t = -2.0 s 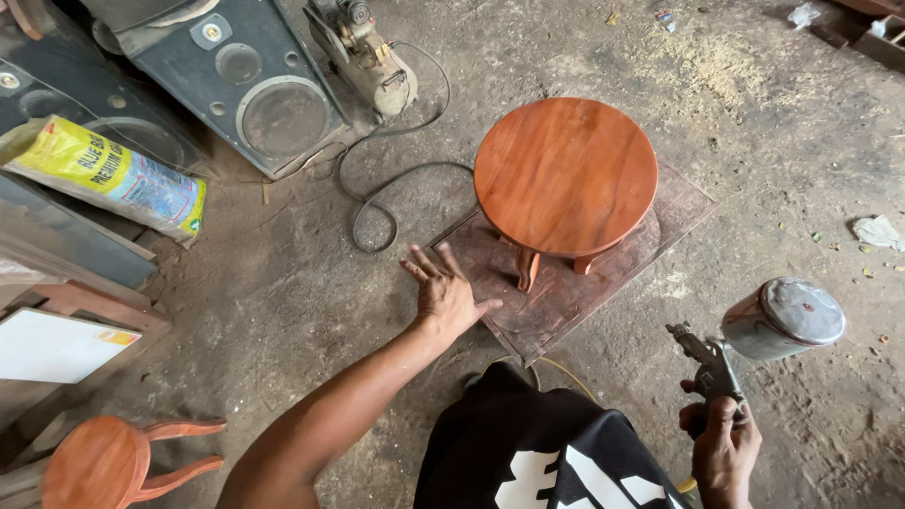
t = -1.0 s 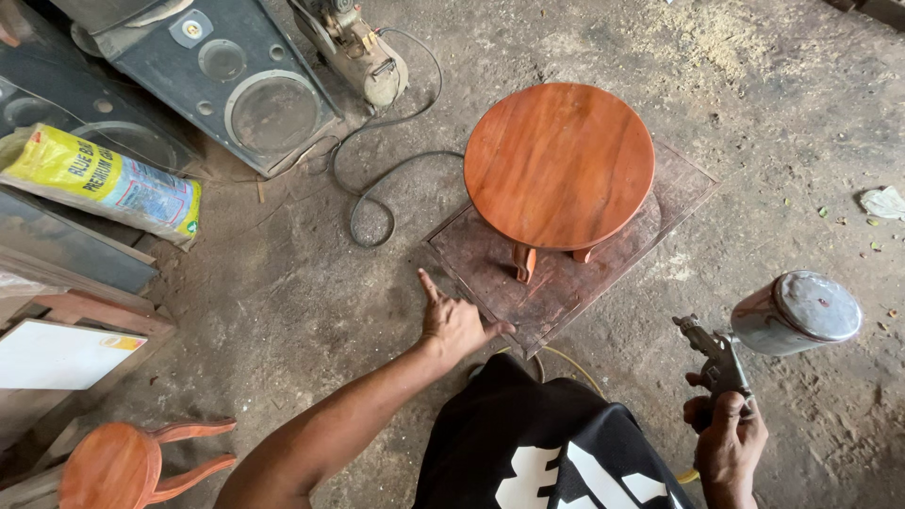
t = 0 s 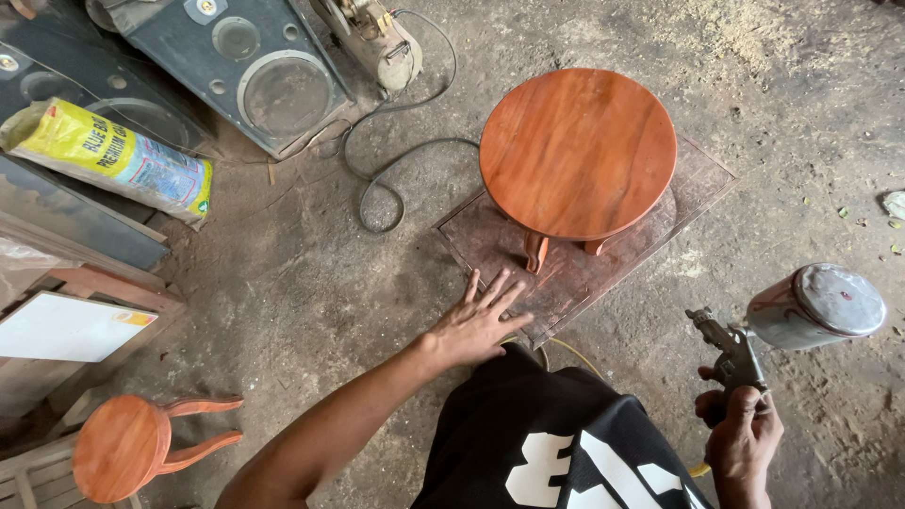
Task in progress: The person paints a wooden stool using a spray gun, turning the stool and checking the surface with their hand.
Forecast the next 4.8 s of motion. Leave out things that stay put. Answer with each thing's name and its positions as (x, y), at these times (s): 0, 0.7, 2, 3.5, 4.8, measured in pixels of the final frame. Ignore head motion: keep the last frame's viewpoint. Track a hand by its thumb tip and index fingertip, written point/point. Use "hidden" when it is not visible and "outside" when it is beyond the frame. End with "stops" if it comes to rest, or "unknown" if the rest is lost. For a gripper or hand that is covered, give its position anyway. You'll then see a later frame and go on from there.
round orange wooden stool: (575, 161) (575, 161) (575, 161) (575, 161) (661, 74)
metal spray gun with paint cup: (761, 338) (759, 342) (757, 345) (762, 350) (711, 213)
left hand: (507, 354)/(533, 315) (500, 366)/(515, 333) (518, 345)/(514, 337) (485, 204)/(516, 176) (585, 92)/(608, 45)
right hand: (756, 388)/(727, 365) (753, 388)/(728, 366) (751, 393)/(729, 366) (750, 401)/(723, 378) (694, 256)/(689, 248)

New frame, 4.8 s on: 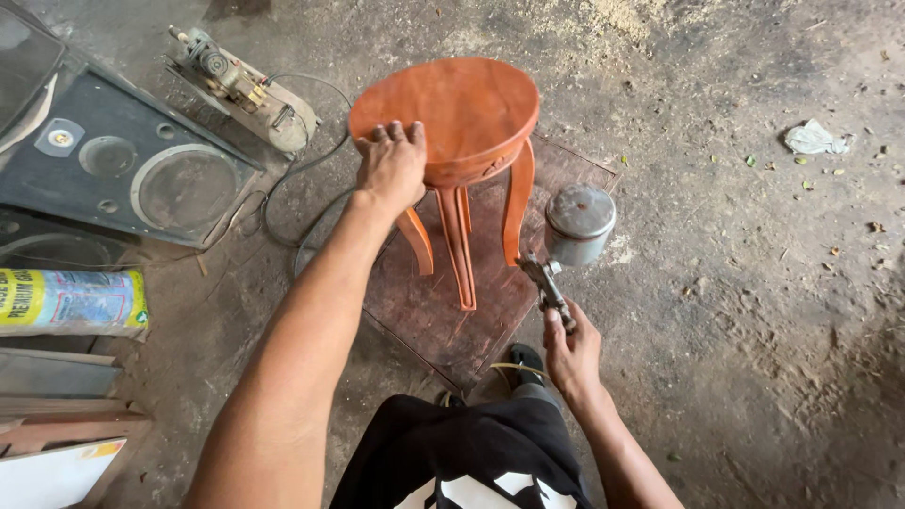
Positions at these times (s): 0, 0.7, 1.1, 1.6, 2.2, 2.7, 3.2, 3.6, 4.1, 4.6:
round orange wooden stool: (452, 153) (424, 150) stops
metal spray gun with paint cup: (559, 260) (504, 252) (494, 240) (492, 238) (497, 179) (500, 190) (500, 169) (503, 210) (514, 244) (509, 212)
left hand: (406, 169)/(413, 119) (378, 177)/(378, 126) (379, 177)/(378, 127) (375, 175)/(378, 125) stops
right hand: (550, 310)/(550, 297) (502, 286)/(516, 291) (493, 274)/(507, 277) (491, 271)/(506, 274) (490, 224)/(504, 235) (497, 229)/(510, 239) (497, 212)/(505, 223) (500, 246)/(515, 250) (510, 273)/(525, 282) (506, 252)/(522, 257)

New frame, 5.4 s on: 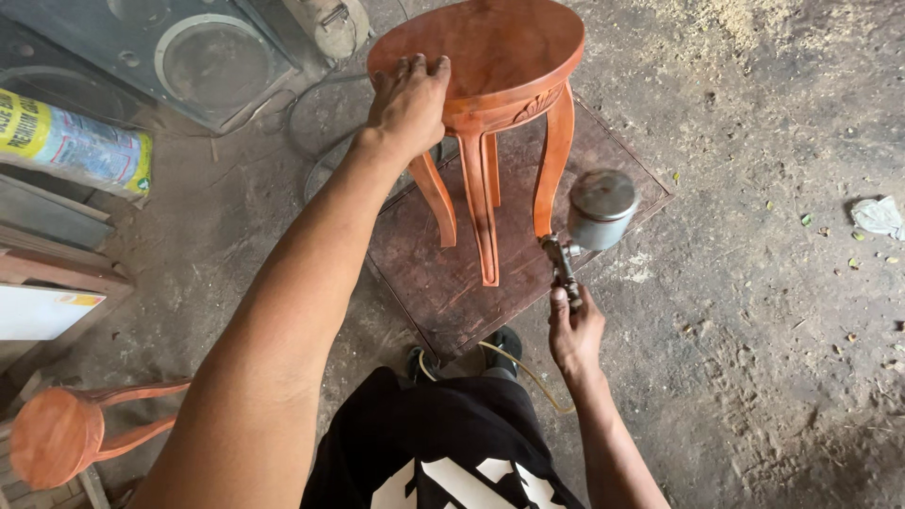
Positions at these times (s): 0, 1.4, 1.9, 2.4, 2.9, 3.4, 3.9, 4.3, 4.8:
round orange wooden stool: (481, 106) (490, 111) (493, 112) (494, 114) (497, 115) (505, 112) (507, 112) (507, 116) (471, 144)
metal spray gun with paint cup: (580, 240) (631, 221) (586, 266) (624, 226) (635, 220) (593, 269) (606, 259) (673, 242) (586, 306)
left hand: (418, 109)/(436, 60) (451, 118)/(459, 63) (453, 115)/(463, 64) (452, 121)/(464, 67) (453, 115)/(470, 65) (460, 111)/(475, 62) (454, 109)/(478, 62) (443, 116)/(474, 69) (396, 170)/(424, 120)
right hand: (556, 290)/(558, 297) (608, 276)/(608, 284) (570, 307)/(582, 317) (599, 282)/(604, 283) (605, 276)/(611, 280) (575, 311)/(590, 320) (590, 304)/(598, 313) (632, 308)/(634, 297) (572, 348)/(582, 352)

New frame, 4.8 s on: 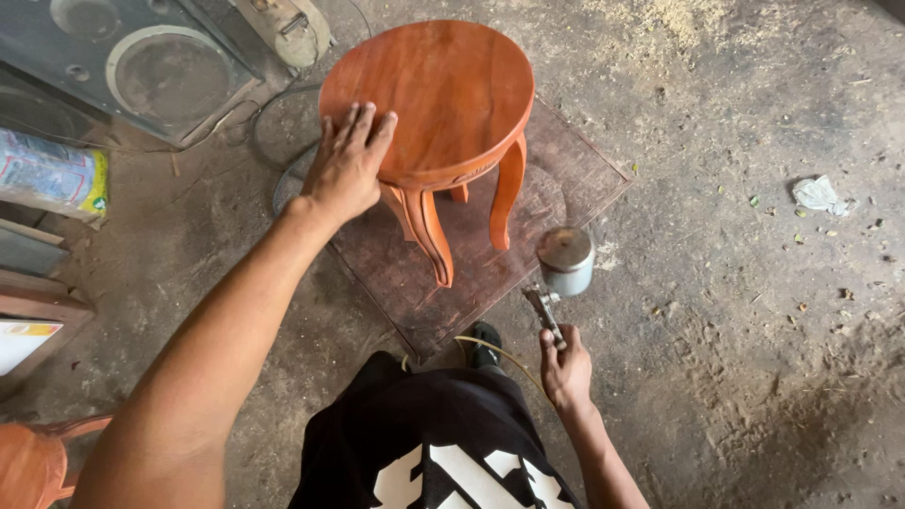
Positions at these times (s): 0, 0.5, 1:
round orange wooden stool: (433, 130) (385, 223) (367, 248)
metal spray gun with paint cup: (556, 287) (619, 366) (580, 486)
left hand: (363, 164)/(387, 113) (346, 257)/(375, 218) (319, 447)/(324, 413)
right hand: (546, 328)/(556, 332) (581, 414)/(574, 402) outside/(531, 493)

